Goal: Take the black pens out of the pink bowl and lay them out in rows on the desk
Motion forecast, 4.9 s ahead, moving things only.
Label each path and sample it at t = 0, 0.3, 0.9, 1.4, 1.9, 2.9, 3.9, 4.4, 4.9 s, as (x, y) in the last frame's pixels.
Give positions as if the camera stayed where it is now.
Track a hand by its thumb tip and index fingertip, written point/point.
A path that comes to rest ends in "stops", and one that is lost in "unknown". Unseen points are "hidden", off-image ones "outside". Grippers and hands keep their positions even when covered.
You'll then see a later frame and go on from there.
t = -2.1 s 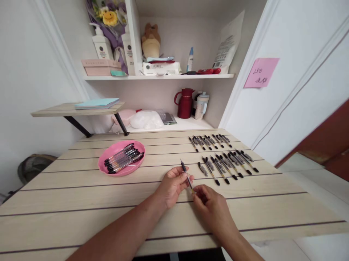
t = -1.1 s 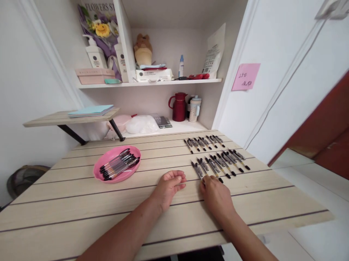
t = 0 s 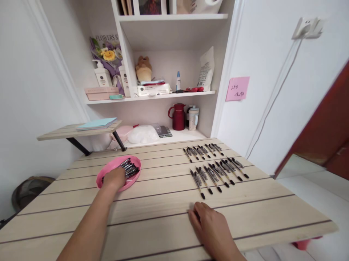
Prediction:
black gel pen: hidden (137, 164) (173, 189) (170, 190) (170, 190) (170, 178) (178, 159) stops
clear and black pen cap: hidden (142, 155) (185, 166) hidden hidden hidden hidden (178, 150) (179, 153)
left hand: (124, 180)/(124, 180) (140, 170)/(140, 173) (178, 185)/(182, 187) (177, 185)/(178, 182) (174, 180)/(179, 183) (174, 170)/(173, 171) (176, 155)/(176, 153) (178, 153)/(177, 150) (179, 155)/(180, 155)
right hand: (194, 210)/(195, 216) (188, 203)/(193, 214) (186, 158)/(183, 162) (176, 168)/(179, 174) (176, 168)/(177, 172) (180, 165)/(180, 167) (184, 151)/(185, 151) (176, 148)/(178, 150) unknown

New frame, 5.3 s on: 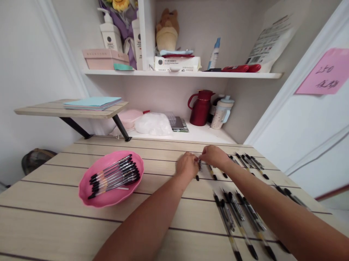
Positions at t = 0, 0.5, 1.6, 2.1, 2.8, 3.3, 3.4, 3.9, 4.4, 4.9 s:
black gel pen: (196, 172) (197, 170) (197, 170) (200, 168) stops
left hand: (196, 163)/(198, 162) (196, 162)/(197, 160) (196, 161)/(197, 162) (198, 163)/(201, 163) (198, 163)/(202, 161) (181, 153)/(181, 148) (168, 154)/(170, 148) unknown
right hand: (201, 158)/(202, 158) (203, 161)/(202, 159) (205, 165)/(210, 166) (206, 174)/(213, 181) (207, 176)/(213, 182) outside outside outside outside (212, 227)/(204, 224)

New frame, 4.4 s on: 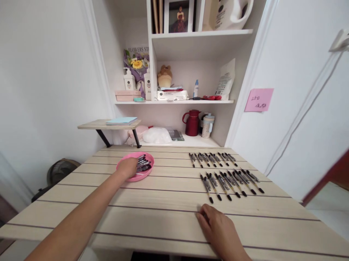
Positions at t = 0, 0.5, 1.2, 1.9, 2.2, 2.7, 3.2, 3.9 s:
left hand: (137, 169)/(136, 169) (189, 189)/(184, 185) (187, 182)/(185, 185) (186, 181)/(189, 188) stops
right hand: (203, 214)/(203, 221) (192, 171)/(190, 176) (186, 171)/(188, 177) (189, 172)/(186, 173) (191, 171)/(186, 169) (192, 170)/(187, 169) (190, 171)/(186, 168) (189, 172)/(187, 171)

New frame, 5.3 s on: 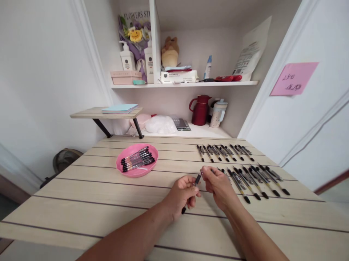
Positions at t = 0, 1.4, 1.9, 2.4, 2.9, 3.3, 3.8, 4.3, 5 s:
black gel pen: (191, 193) (190, 183) (190, 184) (190, 185) (190, 185) (189, 183) (189, 182) (183, 181) (181, 182)
clear and black pen cap: (202, 173) hidden (208, 175) (208, 175) (217, 172) (234, 171) (212, 177) (197, 179) (205, 191)
left hand: (200, 189)/(198, 184) (193, 183)/(195, 187) (192, 183)/(195, 187) (192, 182)/(196, 190) (193, 183)/(196, 189) (191, 182)/(194, 185) (191, 181)/(194, 185) (192, 184)/(191, 184) (189, 183)/(189, 180)
right hand: (204, 168)/(205, 174) (199, 171)/(199, 177) (198, 173)/(199, 178) (198, 175)/(198, 176) (207, 168)/(205, 167) (220, 171)/(221, 167) (209, 181)/(205, 181) (197, 181)/(197, 182) (209, 182)/(208, 182)

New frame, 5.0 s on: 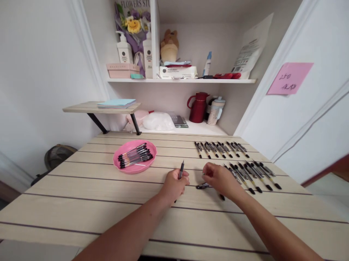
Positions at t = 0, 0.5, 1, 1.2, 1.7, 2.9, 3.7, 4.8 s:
black gel pen: (179, 178) (181, 178) (181, 178) (181, 178) (182, 178) (182, 179) (184, 185) (205, 184)
clear and black pen cap: (203, 186) (200, 172) (201, 173) (201, 173) (202, 174) (203, 173) (206, 176) (206, 176)
left hand: (187, 179)/(187, 176) (189, 180)/(189, 177) (189, 182)/(190, 179) (189, 181)/(190, 179) (188, 181)/(190, 179) (188, 181)/(190, 179) (190, 178)/(189, 179) (197, 172)/(194, 167)
right hand: (207, 177)/(206, 177) (204, 175)/(202, 174) (216, 181)/(211, 181) (212, 185)/(207, 185) (212, 183)/(209, 183) (206, 179)/(209, 183) (219, 193)/(224, 203) (222, 219)/(223, 226)

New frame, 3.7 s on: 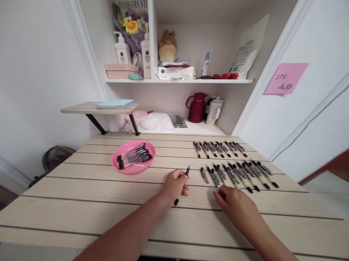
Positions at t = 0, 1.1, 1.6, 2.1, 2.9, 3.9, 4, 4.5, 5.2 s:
black gel pen: (183, 185) (203, 183) stops
black gel pen: hidden hidden hidden (138, 152) (188, 181) (179, 177) (178, 177) stops
clear and black pen cap: hidden hidden hidden (145, 142) (200, 164) (195, 171) (197, 161) (192, 141) (190, 148)
left hand: (188, 178)/(188, 179) (195, 172)/(192, 167) unknown
right hand: (218, 193)/(223, 203) (220, 218)/(222, 225) unknown

